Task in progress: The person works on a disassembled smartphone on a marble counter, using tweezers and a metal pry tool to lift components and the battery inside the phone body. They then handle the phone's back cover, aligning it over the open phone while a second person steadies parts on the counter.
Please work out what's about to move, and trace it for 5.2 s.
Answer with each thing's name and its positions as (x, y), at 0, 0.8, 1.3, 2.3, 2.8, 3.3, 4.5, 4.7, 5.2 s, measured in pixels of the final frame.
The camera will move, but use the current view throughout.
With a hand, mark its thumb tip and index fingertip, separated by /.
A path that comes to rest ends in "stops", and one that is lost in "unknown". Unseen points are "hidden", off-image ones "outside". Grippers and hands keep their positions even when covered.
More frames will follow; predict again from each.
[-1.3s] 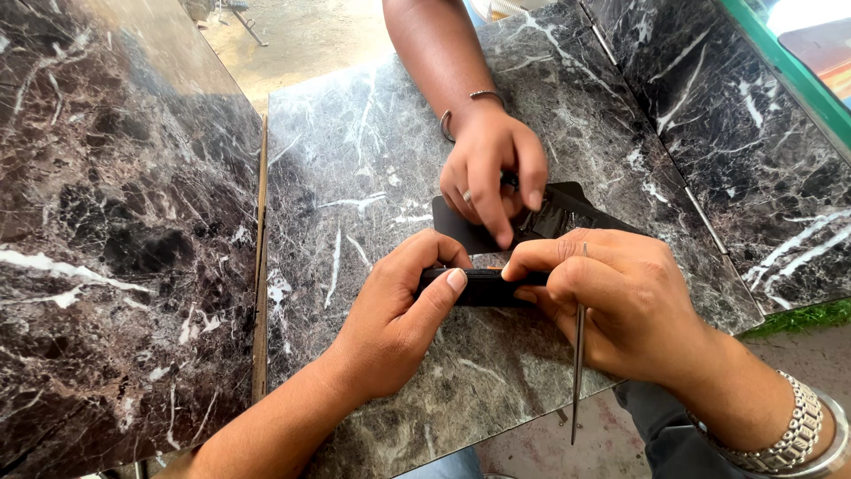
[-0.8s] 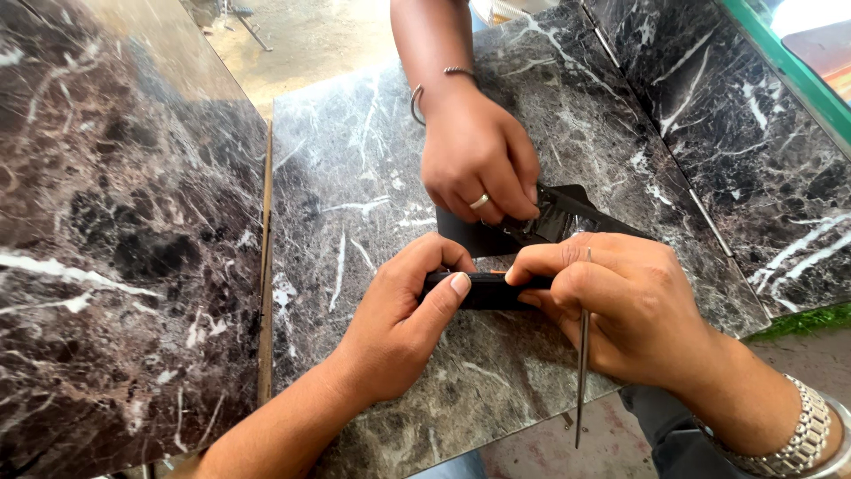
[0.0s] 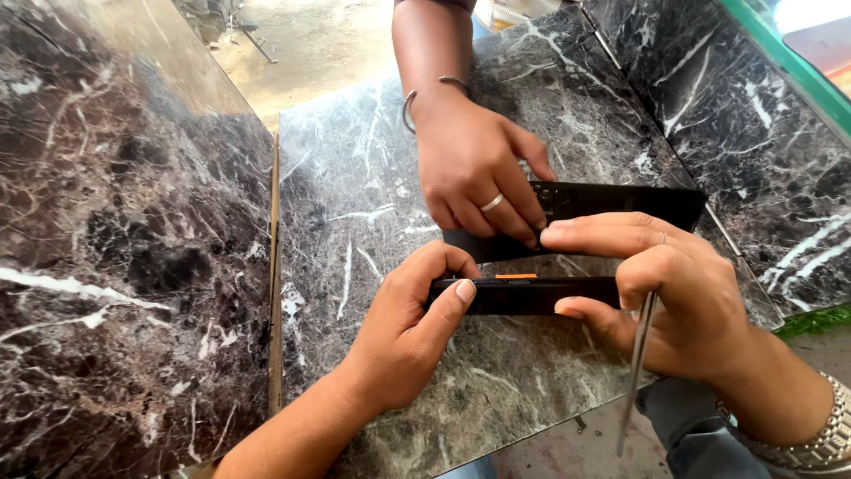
opened smartphone body: (529, 294) (533, 304) (583, 241) (465, 291) (439, 274) (437, 274) (427, 265) stops
metal tweezers: (640, 349) (624, 363) (659, 367) (581, 326) (555, 312) (543, 314) (605, 394) (720, 347) (633, 390)
left hand: (467, 287)/(469, 282) (490, 319)/(473, 256) (504, 334)/(473, 223) (405, 247)/(512, 257) (369, 236)/(478, 223) (368, 238)/(474, 230) (359, 233)/(462, 219) stops
right hand: (558, 308)/(630, 286) (552, 326)/(624, 319) (595, 282)/(683, 303) (604, 305)/(618, 323) (547, 331)/(560, 316) (545, 342)/(554, 326) (586, 398)/(595, 373) (623, 328)/(638, 343) (545, 363)/(543, 342)

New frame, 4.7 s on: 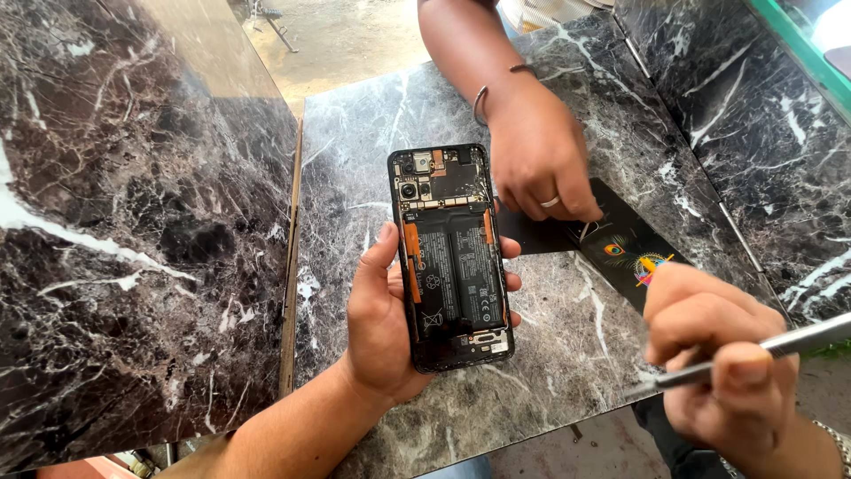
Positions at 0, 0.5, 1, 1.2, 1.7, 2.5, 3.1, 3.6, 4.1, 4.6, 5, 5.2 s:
opened smartphone body: (451, 258) (449, 256) (448, 257) (449, 257) (462, 264) (454, 273) (452, 274) (442, 267) (435, 260) (454, 269) (472, 286) (479, 290)
metal tweezers: (745, 357) (653, 393) (646, 396) (642, 390) (632, 367) (614, 397) (613, 393) (683, 401) (715, 261) (725, 247) (845, 259) (804, 263)
black back cover with colorful sticker: (633, 253) (633, 253) (633, 253) (633, 253) (633, 253) (633, 253) (633, 253) (633, 253) (664, 239) (657, 253) (684, 220) (656, 237)
left hand: (385, 220)/(486, 210) (382, 222)/(485, 211) (382, 223)/(487, 222) (384, 223)/(488, 222) (405, 234)/(493, 231) (394, 221)/(489, 226) (399, 225)/(486, 233) (397, 224)/(473, 205) (415, 234)/(462, 210) (476, 264)/(489, 245) (479, 266)/(401, 174) (480, 282)/(410, 184)
right hand: (645, 332)/(658, 348) (563, 362)/(563, 339) (556, 367)/(557, 351) (554, 365)/(555, 347) (551, 359)/(541, 341) (534, 380)/(534, 346) (536, 374)/(532, 346) (607, 366)/(596, 337) (634, 251)/(707, 215) (646, 247)/(711, 219) (741, 221)/(801, 227) (714, 233)/(772, 228)

